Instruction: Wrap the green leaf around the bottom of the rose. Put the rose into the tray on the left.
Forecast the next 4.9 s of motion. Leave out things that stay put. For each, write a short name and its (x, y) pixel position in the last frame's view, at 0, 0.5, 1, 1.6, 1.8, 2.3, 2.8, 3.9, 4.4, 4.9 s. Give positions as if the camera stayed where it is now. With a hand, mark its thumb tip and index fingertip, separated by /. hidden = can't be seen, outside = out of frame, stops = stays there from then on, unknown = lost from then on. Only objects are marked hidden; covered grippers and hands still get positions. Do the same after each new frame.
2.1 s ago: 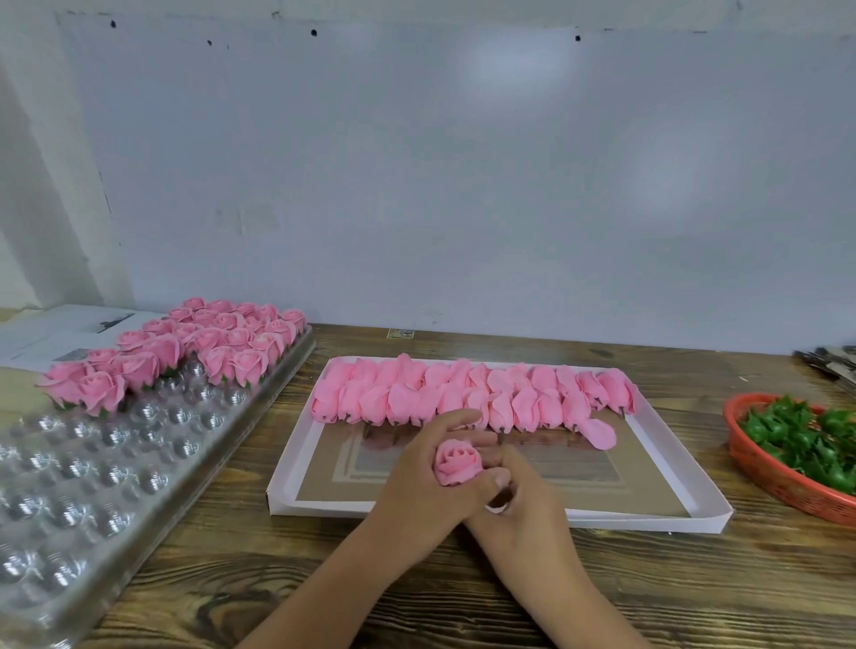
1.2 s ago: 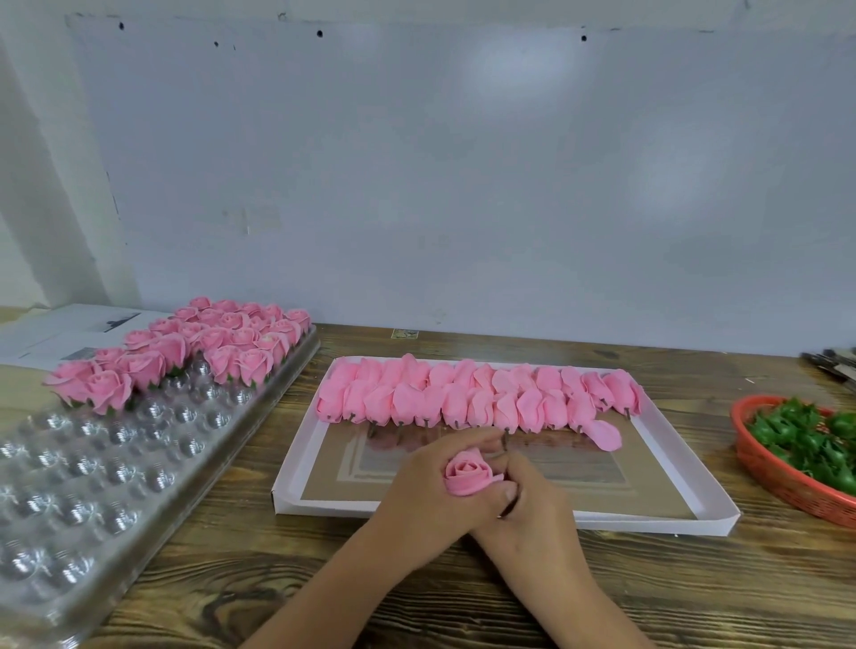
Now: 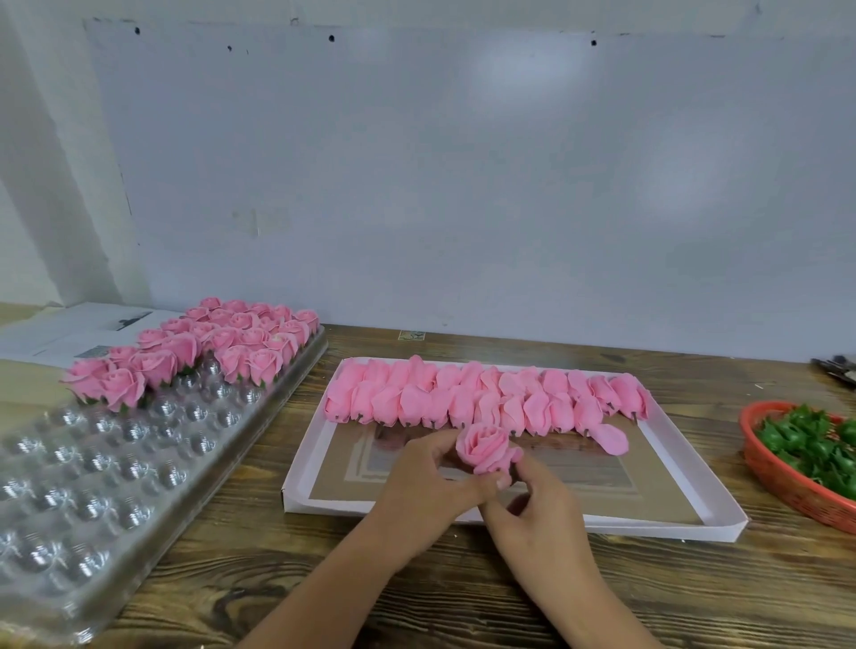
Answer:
pink foam rose: (487, 450) (324, 338) (187, 338) (213, 342) (213, 344) (213, 344) (212, 346) (205, 355) stops
left hand: (509, 472)/(508, 438) (349, 346)/(338, 349) (217, 346)/(192, 344) (232, 358)/(205, 369) (211, 369)/(199, 377) (208, 375)/(194, 384) (208, 379)/(197, 386) (424, 430)/(421, 447) (466, 490)/(446, 515) (464, 492)/(440, 518)
right hand: (481, 483)/(469, 457) (488, 487)/(493, 431) (496, 484)/(494, 432) (494, 486)/(487, 445) (493, 488)/(484, 447) (490, 487)/(482, 453) (491, 487)/(483, 452) (501, 475)/(485, 460) (604, 436)/(608, 426) (628, 438)/(621, 445)

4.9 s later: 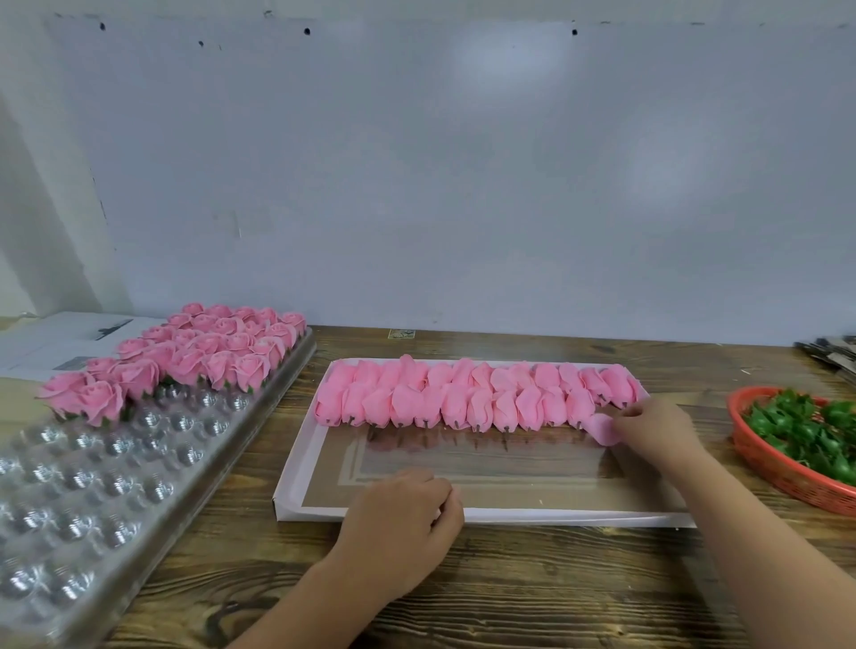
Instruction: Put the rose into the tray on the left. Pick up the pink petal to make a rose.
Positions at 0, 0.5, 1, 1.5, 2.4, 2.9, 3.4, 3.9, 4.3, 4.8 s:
pink foam rose: (580, 408) (584, 408) (581, 407) (577, 403) (504, 407) (451, 442) (461, 479) (451, 486) (477, 434) (453, 462)
left hand: (459, 492)/(436, 520) (459, 491)/(438, 518) (459, 494)/(438, 518) (458, 492)/(435, 517) (522, 429)/(526, 427) (501, 446)/(502, 433) (499, 446)/(492, 453) (443, 416)/(442, 466) (518, 465)/(500, 416) (501, 449)/(509, 452)
right hand: (621, 429)/(614, 435) (613, 415)/(609, 401) (592, 412)/(590, 433) (576, 425)/(583, 407) (504, 433)/(491, 412) (460, 479)/(441, 449) (472, 500)/(432, 488) (437, 495)/(438, 471) (493, 444)/(461, 428) (461, 464)/(432, 460)

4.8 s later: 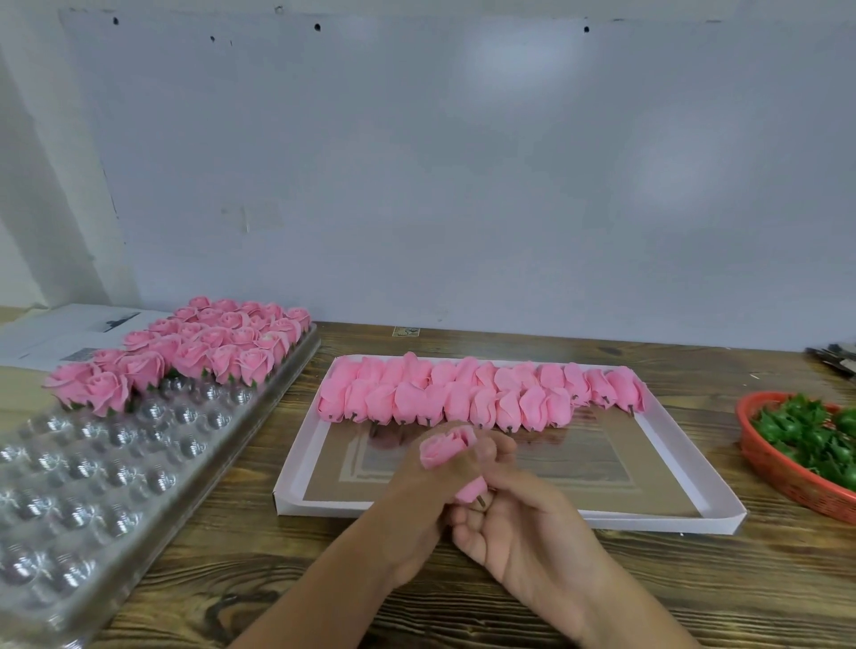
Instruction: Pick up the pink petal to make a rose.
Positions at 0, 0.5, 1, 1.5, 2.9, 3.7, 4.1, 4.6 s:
pink foam rose: (453, 459) (448, 453) (446, 479) (464, 482) (448, 459) stops
left hand: (502, 448)/(511, 452) (481, 417)/(489, 445) (460, 411)/(464, 438) (460, 417)/(461, 465) (422, 411)/(424, 459) (416, 414)/(425, 457) (416, 413)/(418, 461) (415, 414)/(419, 460)
right hand: (461, 462)/(432, 457) (449, 478)/(440, 446) (448, 473)/(435, 486) (459, 462)/(452, 495) (741, 443)/(752, 451) (765, 435)/(778, 435) (787, 422)/(787, 416) (811, 395)/(806, 389)

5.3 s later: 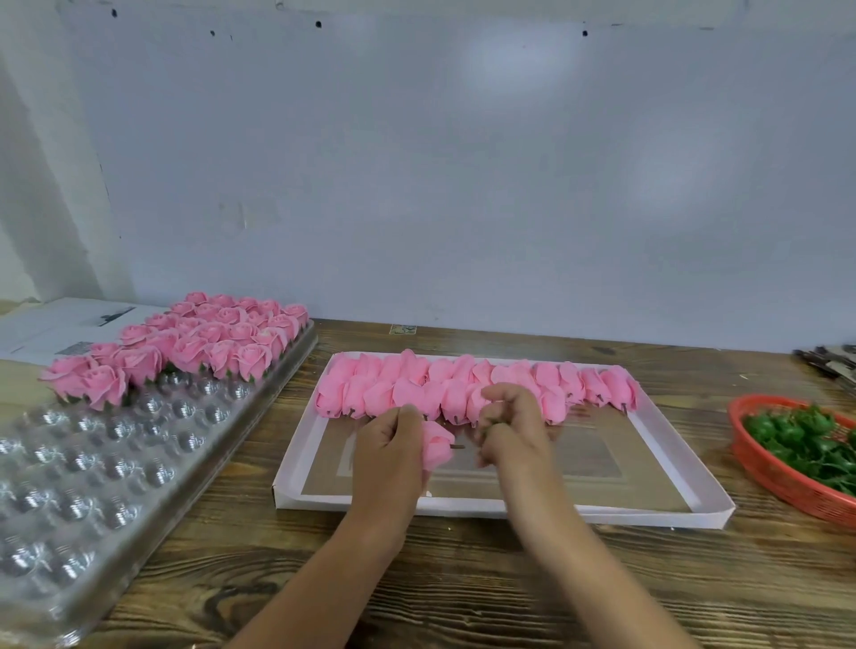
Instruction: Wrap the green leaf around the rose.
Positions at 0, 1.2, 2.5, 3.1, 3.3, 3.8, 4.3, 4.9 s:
pink foam rose: (435, 444) (430, 445) (454, 439) (463, 434) (464, 440) (467, 447) (437, 448) (464, 436)
green leaf calyx: hidden (445, 435) (476, 433) (485, 431) (484, 434) (493, 458) hidden hidden
left hand: (411, 413)/(418, 452) (417, 419)/(438, 436) (446, 413)/(461, 430) (462, 424)/(466, 410) (465, 429)/(466, 414) (477, 437)/(468, 409) (485, 444)/(494, 433) (499, 467)/(487, 397)
right hand: (487, 447)/(474, 396) (442, 455)/(451, 418) (473, 442)/(477, 416) (489, 436)/(483, 411) (488, 439)/(480, 415) (462, 475)/(449, 428) (432, 487)/(416, 458) (447, 470)/(434, 454)

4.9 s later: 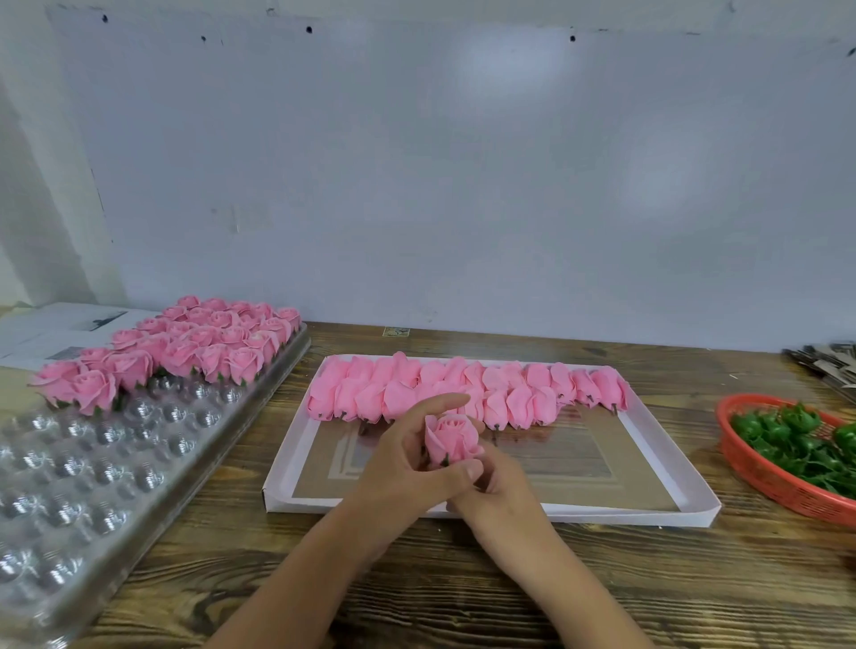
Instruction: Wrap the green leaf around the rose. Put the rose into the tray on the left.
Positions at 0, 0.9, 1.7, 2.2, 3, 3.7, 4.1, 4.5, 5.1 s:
pink foam rose: (452, 438) (451, 445) (450, 444) (441, 456) (454, 441) (273, 351) (217, 364) (223, 376) (230, 381)
left hand: (485, 468)/(474, 398) (491, 460)/(472, 401) (486, 456)/(485, 419) (478, 441)/(481, 419) (489, 470)/(466, 397) (303, 361)/(268, 317) (238, 388)/(211, 342) (234, 398)/(217, 348) (232, 409)/(226, 351)
right hand: (436, 471)/(422, 455) (440, 483)/(430, 440) (439, 481)/(421, 466) (433, 474)/(419, 472) (452, 480)/(451, 454) (451, 454)/(480, 409) (461, 453)/(484, 409) (467, 455)/(481, 411) (477, 452)/(486, 410)

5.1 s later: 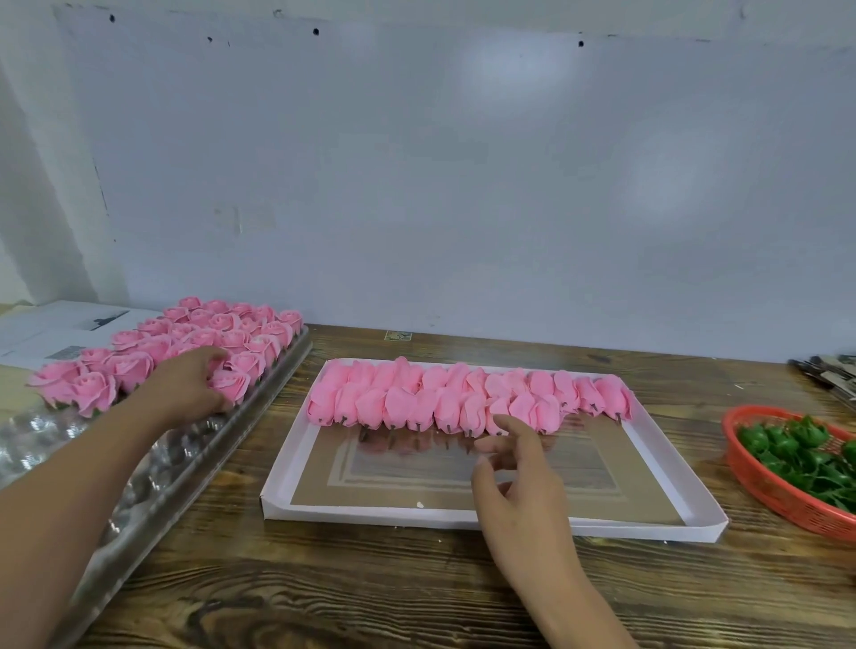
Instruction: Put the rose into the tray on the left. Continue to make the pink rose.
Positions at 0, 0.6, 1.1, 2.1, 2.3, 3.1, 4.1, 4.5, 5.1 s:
pink foam rose: (547, 413) (547, 413) (547, 413) (549, 408) (548, 406) (529, 411) (438, 450) (436, 455) (443, 476)
left hand: (232, 412)/(227, 354) (220, 418)/(212, 352) (486, 515)/(463, 513) (474, 524)/(446, 516) (474, 521)/(446, 515) (483, 466)/(482, 461) (485, 431)/(482, 441) (475, 417)/(467, 428) (440, 422)/(434, 469)
right hand: (480, 462)/(490, 419) (485, 459)/(490, 416) (503, 450)/(499, 445) (541, 413)/(548, 427) (542, 411)/(547, 424) (532, 424)/(536, 420) (447, 457)/(428, 444) (441, 463)/(421, 449) (440, 463)/(426, 486)

